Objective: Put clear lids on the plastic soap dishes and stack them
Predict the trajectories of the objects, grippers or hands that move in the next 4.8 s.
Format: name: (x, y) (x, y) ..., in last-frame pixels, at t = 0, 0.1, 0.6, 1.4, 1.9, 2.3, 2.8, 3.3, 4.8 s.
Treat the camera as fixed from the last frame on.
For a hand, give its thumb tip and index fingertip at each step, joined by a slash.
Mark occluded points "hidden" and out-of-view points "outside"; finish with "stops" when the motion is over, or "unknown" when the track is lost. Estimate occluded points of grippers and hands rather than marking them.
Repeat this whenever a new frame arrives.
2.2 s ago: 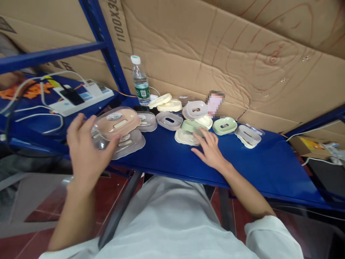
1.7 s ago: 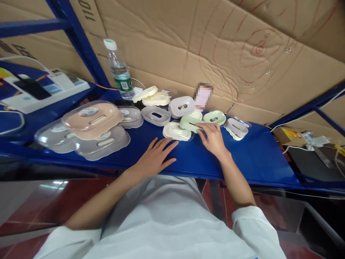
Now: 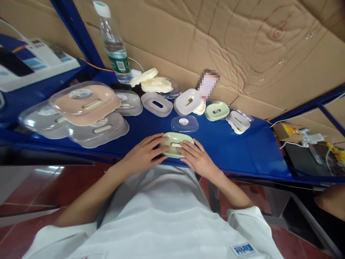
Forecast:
green slotted soap dish: (176, 145) (176, 144) (171, 142) (168, 139) (151, 126) (147, 125) stops
clear lid with sticker: (184, 124) (184, 124) (183, 124) (167, 136) (150, 123) (146, 122) stops
lilac-grey slotted soap dish: (188, 101) (188, 101) (188, 101) (188, 101) (190, 116) (185, 128) (172, 136) (175, 154) (184, 152)
cream soap dish base: (200, 109) (200, 109) (200, 109) (200, 109) (200, 109) (200, 109) (200, 109) (200, 109) (202, 121)
left hand: (165, 156)/(170, 151) (165, 155)/(169, 150) (166, 153)/(162, 129) (165, 149)/(159, 132) (151, 140)/(154, 135) (169, 153)/(175, 146) (159, 152)/(161, 147) (166, 168)/(169, 162) (164, 166)/(167, 157)
right hand: (181, 160)/(175, 150) (183, 161)/(175, 150) (188, 133)/(183, 121) (187, 134)/(180, 121) (187, 130)/(184, 123) (184, 144)/(179, 135) (189, 151)/(181, 132) (190, 134)/(186, 130) (207, 138)/(203, 134)

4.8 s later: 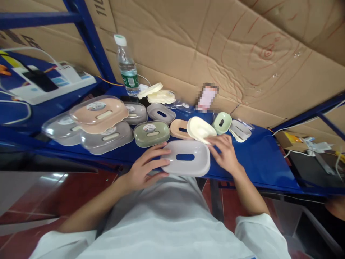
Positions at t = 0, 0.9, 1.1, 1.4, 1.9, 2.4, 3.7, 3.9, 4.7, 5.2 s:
lilac-grey slotted soap dish: (185, 158) (183, 152) (182, 152) (182, 154) (184, 153) (182, 155) (184, 148) stops
peach slotted soap dish: (181, 129) (181, 129) (181, 129) (181, 129) (181, 129) (184, 131) (192, 125) stops
cream soap dish base: (201, 129) (184, 151) (183, 151) (182, 153) hidden hidden hidden hidden hidden hidden
green slotted soap dish: (222, 123) (222, 123) (222, 123) (222, 123) (222, 120) (221, 124) (224, 120) (223, 121) (207, 120) (204, 119)
left hand: (166, 172)/(169, 163) (171, 163)/(174, 158) (171, 165)/(175, 159) (172, 168)/(174, 161) (172, 166)/(174, 161) (172, 165)/(174, 162) (169, 157)/(175, 151) (170, 159)/(175, 154) stops
right hand: (207, 146)/(204, 142) (194, 166)/(192, 152) (193, 165)/(190, 153) (193, 166)/(190, 155) (212, 126)/(216, 121) (194, 143)/(189, 136) (218, 129)/(214, 122) (213, 127)/(217, 119) (209, 129)/(207, 125) (209, 130)/(206, 126)

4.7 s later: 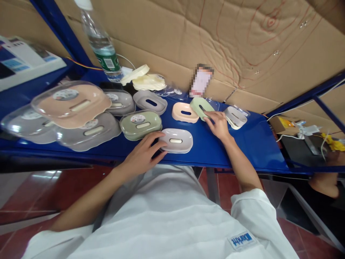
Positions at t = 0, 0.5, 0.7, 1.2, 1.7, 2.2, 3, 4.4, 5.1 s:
lilac-grey slotted soap dish: (176, 140) (176, 140) (176, 140) (176, 141) (176, 142) (175, 140) (175, 140) (177, 134) (138, 112)
green slotted soap dish: (202, 108) (198, 106) (191, 109) (188, 109) stops
clear lid with sticker: (213, 105) (213, 105) (213, 105) (214, 108) (184, 135) (175, 135) (175, 137) (178, 131) (136, 108)
left hand: (164, 151)/(168, 147) (164, 151)/(168, 146) (164, 152)/(167, 147) (164, 151)/(168, 147) (167, 154)/(169, 134) (165, 151)/(167, 136) (165, 149)/(167, 141) (148, 140)/(153, 130) (141, 132)/(137, 117)
right hand: (205, 117)/(202, 113) (204, 118)/(201, 114) (199, 120)/(195, 115) (215, 112)/(215, 113) (203, 132)/(197, 130) (182, 147)/(178, 129) (181, 153)/(177, 135) (183, 148)/(184, 126) (156, 122)/(158, 90)

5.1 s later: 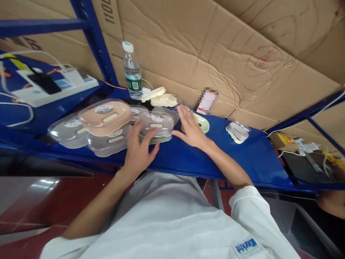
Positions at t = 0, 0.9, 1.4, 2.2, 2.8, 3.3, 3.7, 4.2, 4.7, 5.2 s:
peach slotted soap dish: (191, 130) (191, 130) (191, 130) (191, 130) (208, 135) (210, 130) stops
green slotted soap dish: (202, 123) (223, 131) (235, 137) stops
grey slotted soap dish: (167, 113) (167, 113) (169, 114) (199, 154) (187, 144) (192, 132) (191, 132) (190, 131) (191, 150) (192, 147)
grey slotted soap dish: (237, 132) (237, 132) (237, 132) (237, 132) (237, 132) (243, 133) (242, 136) (256, 147) stops
cream soap dish base: (237, 140) (237, 140) (237, 140) (237, 140) (237, 140) (237, 140) (237, 140) (237, 140) (240, 137) (222, 146)
left hand: (157, 142)/(157, 128) (177, 161)/(183, 156) (176, 162)/(181, 158) (182, 167)/(188, 158) (180, 155)/(188, 151) (189, 159)/(198, 148) (181, 160)/(187, 151) (184, 153)/(188, 142) (180, 159)/(183, 156) (177, 158)/(182, 154)
right hand: (170, 134)/(175, 108) (212, 139)/(214, 130) (180, 123)/(178, 119) (215, 150)/(206, 150) (212, 148)/(210, 137) (238, 142)/(236, 134) (249, 135)/(247, 133) (255, 153)/(256, 151) (240, 143)/(241, 138) (226, 159)/(223, 155)

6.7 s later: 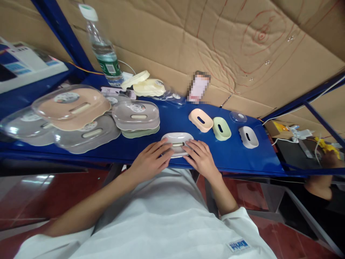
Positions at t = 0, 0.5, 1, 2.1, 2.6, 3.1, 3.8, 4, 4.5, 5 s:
clear lid with sticker: (238, 117) (238, 117) (238, 117) (229, 116) (219, 112) (196, 110) (199, 111) (193, 113) (174, 139) (175, 138)
left hand: (166, 157)/(175, 154) (167, 155)/(172, 151) (165, 152)/(168, 146) (166, 152)/(167, 148) (166, 152)/(168, 144) (166, 152)/(168, 146) (165, 152)/(168, 147) (165, 152)/(168, 142) (166, 152)/(168, 135) (165, 152)/(166, 137)
right hand: (185, 156)/(181, 148) (182, 154)/(178, 147) (222, 135)/(224, 128) (228, 123)/(230, 112) (229, 110)/(228, 106) (199, 121)/(194, 112) (202, 117)/(200, 108) (201, 120)/(196, 111) (186, 152)/(180, 140) (187, 151)/(174, 143)

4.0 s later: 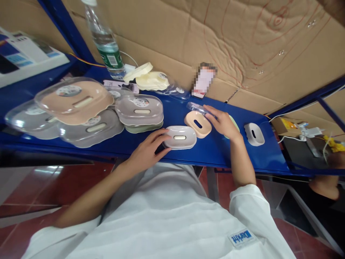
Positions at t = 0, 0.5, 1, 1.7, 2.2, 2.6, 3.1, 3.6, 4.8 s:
grey slotted soap dish: (180, 137) (178, 138) (179, 138) (176, 138) (176, 139) (174, 139) (179, 139) (178, 139) (172, 137)
clear lid with sticker: (197, 109) (178, 135) (180, 135) (178, 136) (177, 138) (176, 137) (180, 137) (179, 136) (174, 135)
left hand: (169, 148)/(172, 138) (169, 147)/(172, 131) (169, 148)/(170, 133) (168, 147)/(170, 133) (168, 148)/(170, 133) (167, 147)/(170, 133) (169, 148)/(171, 134) (169, 149)/(171, 134) (168, 145)/(167, 127)
right hand: (206, 116)/(201, 106) (190, 149)/(184, 136) (190, 147)/(178, 139) (185, 148)/(173, 141) (186, 148)/(172, 140) (180, 150)/(169, 140) (204, 88)/(202, 82) (197, 105)/(192, 94) (174, 149)/(168, 129)

